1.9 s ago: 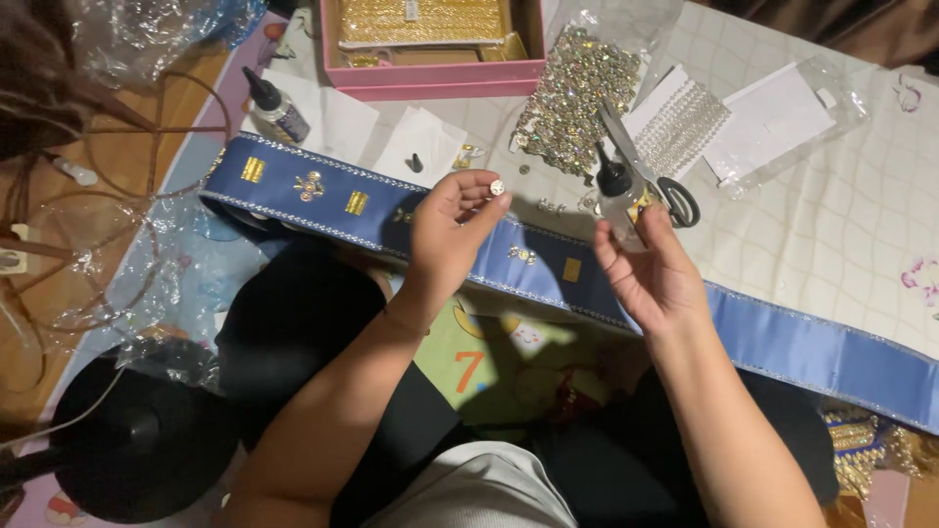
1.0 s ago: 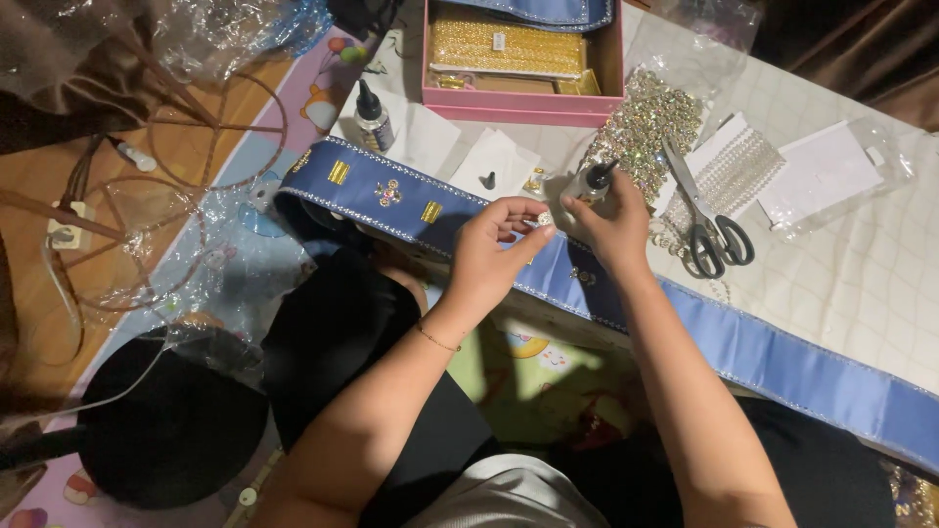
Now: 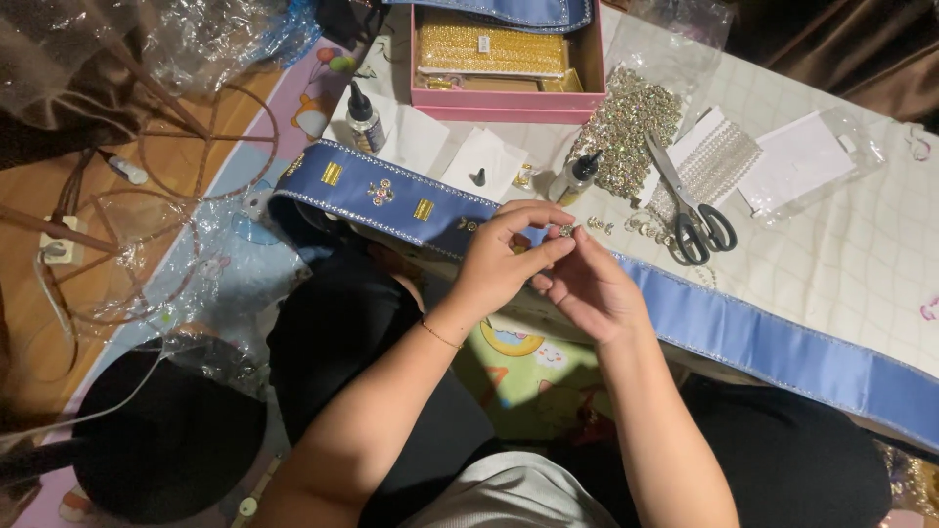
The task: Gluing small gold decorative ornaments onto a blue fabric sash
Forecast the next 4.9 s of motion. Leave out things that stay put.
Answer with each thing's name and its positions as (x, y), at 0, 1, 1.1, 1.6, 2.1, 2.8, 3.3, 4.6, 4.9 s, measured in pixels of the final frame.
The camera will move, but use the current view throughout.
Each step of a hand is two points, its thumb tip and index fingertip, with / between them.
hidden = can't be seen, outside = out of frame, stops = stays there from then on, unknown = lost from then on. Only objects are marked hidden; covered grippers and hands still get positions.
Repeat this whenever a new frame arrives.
small round gold rhinestone ornament: (566, 230) (555, 218) (557, 222) (555, 229) (559, 225) (486, 218) stops
left hand: (572, 244)/(568, 217) (552, 230)/(557, 218) (551, 231)/(557, 221) (549, 233)/(557, 228) (542, 271)/(540, 260) (486, 283)/(483, 234) stops
right hand: (584, 230)/(557, 227) (560, 245)/(577, 217) (547, 243)/(564, 218) (551, 233)/(556, 216) (559, 230)/(560, 216) (499, 227)/(491, 214) (490, 222)/(483, 218) stops

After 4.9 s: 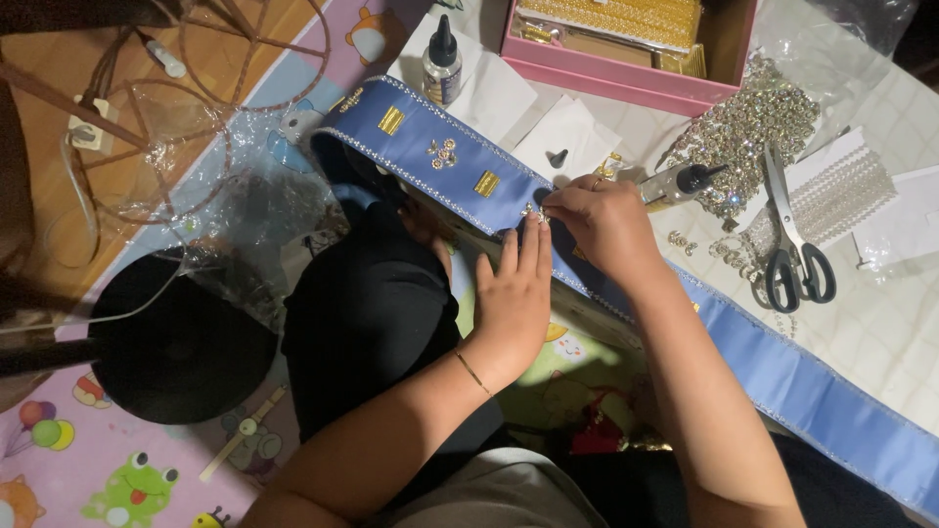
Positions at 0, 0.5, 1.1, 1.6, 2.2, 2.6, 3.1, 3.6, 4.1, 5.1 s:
left hand: (528, 277)/(545, 224) (528, 277)/(545, 226) (529, 277)/(544, 226) (525, 278)/(544, 224) (525, 286)/(545, 236) (528, 285)/(543, 239) (526, 292)/(551, 245) (532, 297)/(559, 260) stops
right hand: (551, 210)/(545, 204) (550, 210)/(544, 204) (551, 207)/(546, 207) (557, 211)/(547, 210) (570, 217)/(552, 210) (555, 228)/(546, 205) (586, 233)/(557, 206) (578, 219)/(552, 206) (564, 211)/(552, 212) (557, 209)/(555, 203)

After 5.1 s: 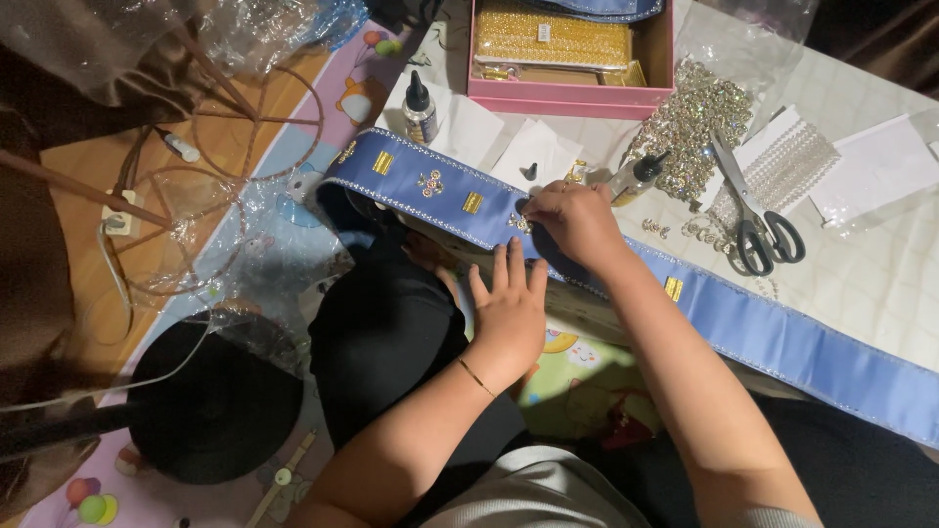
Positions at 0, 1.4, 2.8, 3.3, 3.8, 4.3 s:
left hand: (522, 302)/(539, 263) (507, 303)/(523, 258) (504, 220)/(515, 213) (489, 217)/(509, 210) (486, 222)/(514, 214) (490, 218)/(510, 219)
right hand: (530, 221)/(527, 216) (560, 237)/(543, 223) (543, 250)/(524, 222) (553, 239)/(538, 210) (546, 236)/(532, 213) (545, 232)/(525, 214)

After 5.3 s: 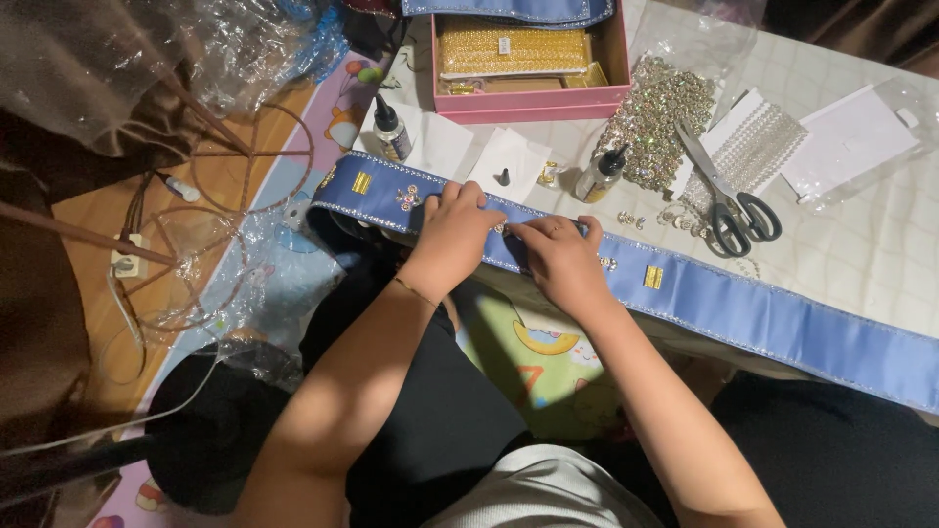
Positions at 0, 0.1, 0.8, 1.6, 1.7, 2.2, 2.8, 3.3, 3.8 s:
left hand: (477, 229)/(500, 226) (479, 232)/(501, 229) (476, 237)/(499, 226) (484, 230)/(509, 224) (488, 228)/(509, 225) (475, 204)/(500, 192) (547, 243)/(549, 244) (575, 222)/(565, 227) (578, 213)/(559, 176)
right hand: (534, 247)/(514, 229) (536, 247)/(518, 226) (537, 252)/(520, 232) (532, 237)/(522, 226) (533, 241)/(523, 229) (571, 247)/(564, 234) (636, 269)/(628, 260) (643, 267)/(640, 260) (595, 203)/(589, 205)

